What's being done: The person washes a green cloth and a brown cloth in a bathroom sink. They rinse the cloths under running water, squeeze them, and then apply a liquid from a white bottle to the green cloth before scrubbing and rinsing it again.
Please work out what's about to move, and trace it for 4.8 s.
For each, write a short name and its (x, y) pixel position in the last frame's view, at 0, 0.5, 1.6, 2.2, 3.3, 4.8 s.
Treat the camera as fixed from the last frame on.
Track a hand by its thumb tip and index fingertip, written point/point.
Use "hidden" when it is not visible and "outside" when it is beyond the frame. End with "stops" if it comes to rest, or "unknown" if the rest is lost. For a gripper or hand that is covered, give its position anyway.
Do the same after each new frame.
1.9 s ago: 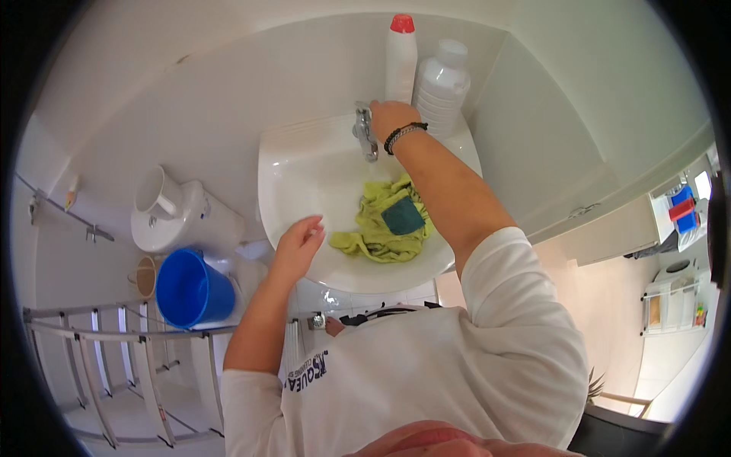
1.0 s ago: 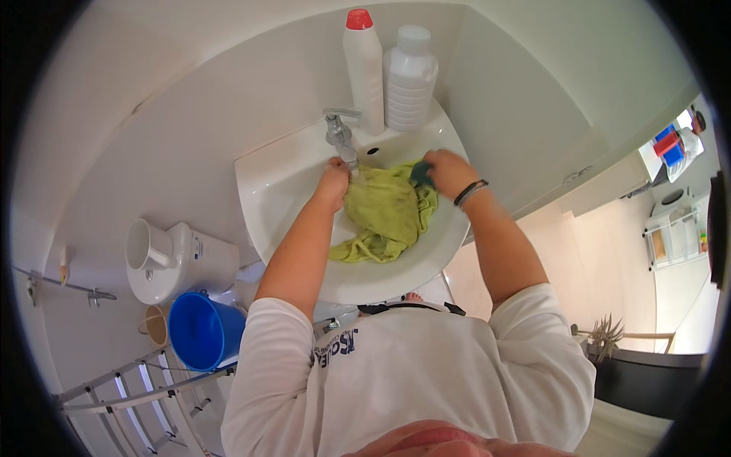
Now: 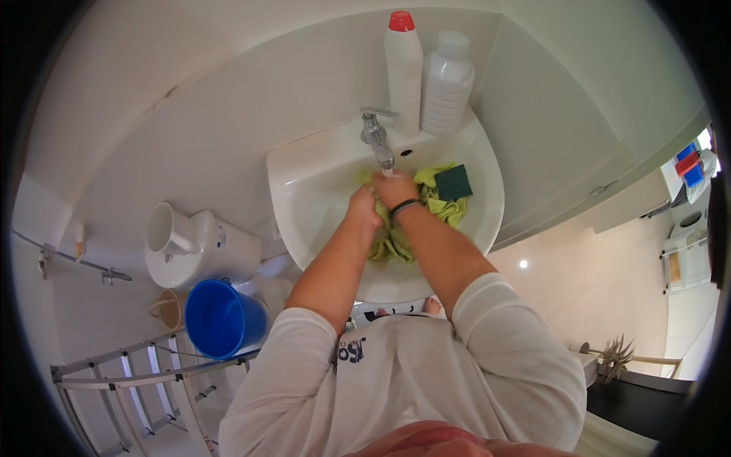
green cloth: (388, 232) (396, 231) (394, 227) (399, 214) (386, 240) (407, 206)
left hand: (382, 176)/(393, 179) (390, 177)/(401, 180) (388, 176)/(393, 180) (378, 174)/(386, 176) (386, 186)/(393, 186) (394, 194)/(385, 192)
right hand: (377, 174)/(381, 181) (383, 172)/(390, 169) (388, 168)/(394, 159) (406, 175)/(398, 161) (368, 192)/(373, 193) (437, 148)/(436, 137)

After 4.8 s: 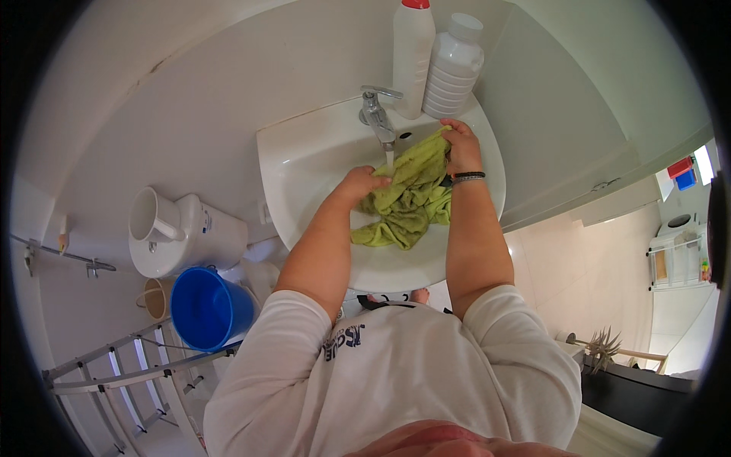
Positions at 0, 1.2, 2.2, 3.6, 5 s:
green cloth: (403, 191) (387, 220) (394, 204) (382, 229) (377, 209)
left hand: (390, 179)/(379, 176) (385, 162)/(393, 166) (374, 149)/(388, 163) (384, 167)/(389, 167) (366, 161)/(378, 163)
right hand: (436, 133)/(435, 121) (366, 168)/(379, 173) (401, 147)/(412, 150) (361, 177)/(364, 174) (354, 177)/(365, 170)

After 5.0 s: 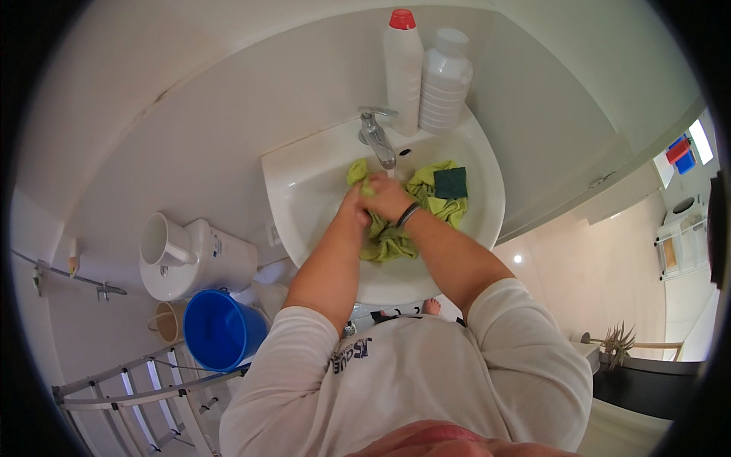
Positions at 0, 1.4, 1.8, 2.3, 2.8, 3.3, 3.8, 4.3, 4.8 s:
green cloth: (383, 226) (378, 209) (391, 206) (386, 203) (383, 221) (389, 231) (380, 215) (378, 236) (393, 211)
left hand: (369, 179)/(381, 181) (359, 163)/(370, 166) (366, 170)/(370, 172) (358, 167)/(356, 162) (367, 181)/(377, 181) (381, 177)/(392, 181) (369, 177)/(383, 177) (372, 179)/(383, 179) (383, 184)/(386, 187)
right hand: (358, 196)/(369, 189) (389, 184)/(396, 177) (407, 168)/(411, 166) (404, 174)/(414, 167) (374, 190)/(381, 181) (372, 177)/(381, 181) (348, 201)/(352, 197) (360, 199)/(362, 199) (423, 139)/(421, 151)

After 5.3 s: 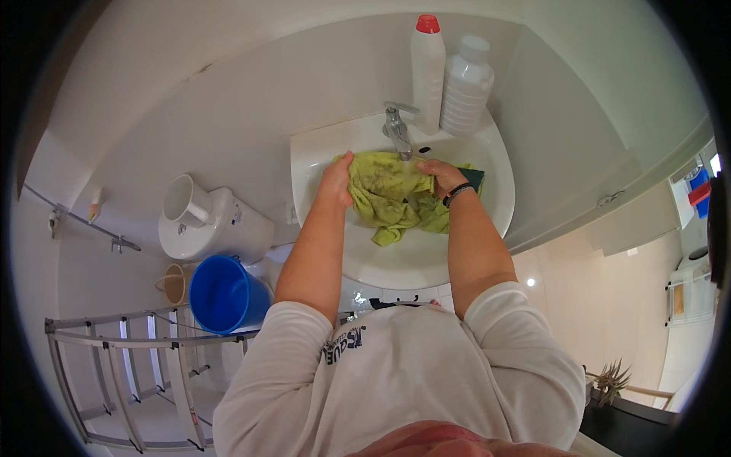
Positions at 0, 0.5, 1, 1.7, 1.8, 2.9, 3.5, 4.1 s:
green cloth: (388, 192) (416, 215) (412, 216) (408, 200) (410, 220) (400, 210) (392, 199) (369, 179)
left hand: (350, 153)/(361, 158) (407, 171)/(427, 175) (400, 173)/(413, 175) (384, 171)/(404, 172) (388, 173)/(406, 174) (403, 185)/(394, 172) (384, 156)/(382, 158) (304, 112)/(309, 114)
right hand: (415, 164)/(415, 167) (391, 183)/(397, 184) (396, 171)/(402, 176) (367, 206)/(374, 205) (378, 189)/(385, 191) (401, 175)/(390, 171) (393, 165)/(386, 158) (424, 166)/(418, 169)

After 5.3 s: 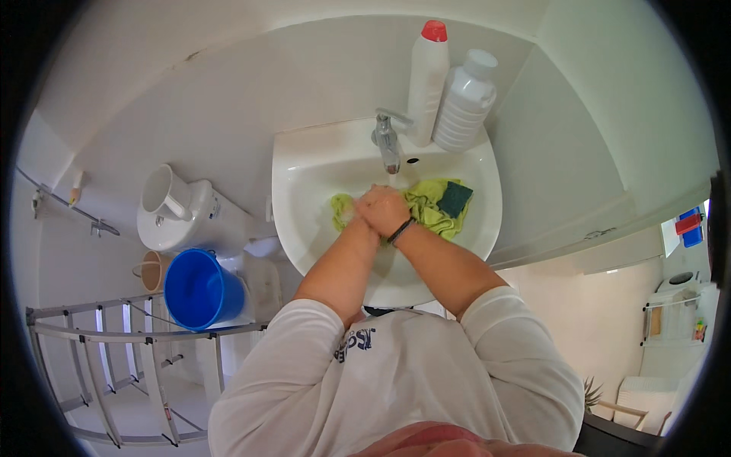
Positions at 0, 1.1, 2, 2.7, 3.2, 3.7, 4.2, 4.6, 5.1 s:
green cloth: (360, 210) (378, 214) (389, 208) (363, 201) (360, 208) (380, 214) (378, 216) (377, 216) (387, 208)
left hand: (387, 184)/(395, 185) (394, 177)/(403, 181) (383, 177)/(387, 185) (329, 143)/(343, 148) (362, 183)/(377, 187) (382, 178)/(399, 183) (384, 182)/(398, 187) (383, 181)/(396, 186) (354, 167)/(366, 172)
right hand: (357, 207)/(365, 204) (395, 177)/(399, 182) (415, 152)/(420, 164) (386, 184)/(390, 180) (351, 204)/(357, 200) (379, 186)/(384, 187) (380, 186)/(385, 188) (374, 193)/(378, 191) (420, 163)/(425, 165)

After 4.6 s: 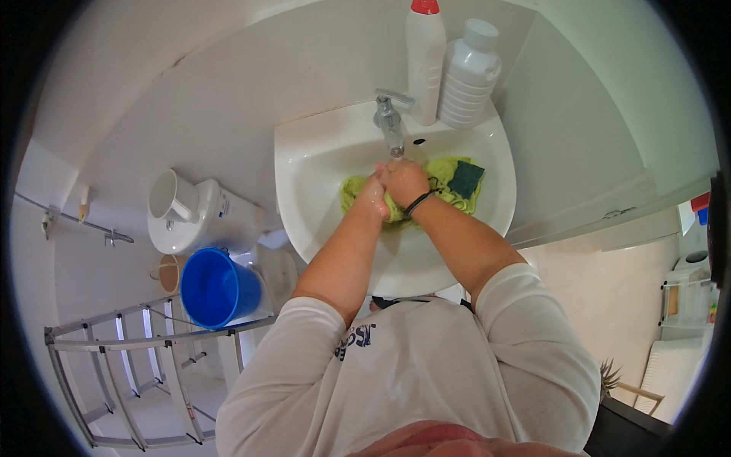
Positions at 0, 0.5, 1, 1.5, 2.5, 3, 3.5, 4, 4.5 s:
green cloth: (386, 201) (397, 191) (387, 194) (377, 199) (385, 192) (392, 208) (408, 192) (374, 178) (400, 207)
left hand: (390, 164)/(404, 168) (359, 152)/(373, 156) (370, 164)/(374, 158) (378, 168)/(392, 174) (373, 163)/(383, 165) (386, 163)/(396, 165) (405, 190)/(390, 177) (341, 149)/(356, 146) (387, 161)/(397, 162)
right hand: (381, 177)/(386, 174) (427, 142)/(433, 144) (405, 183)/(403, 169) (366, 195)/(368, 188) (362, 184)/(372, 181) (381, 172)/(385, 174) (416, 137)/(419, 147) (403, 172)/(410, 163) (380, 166)/(392, 164)

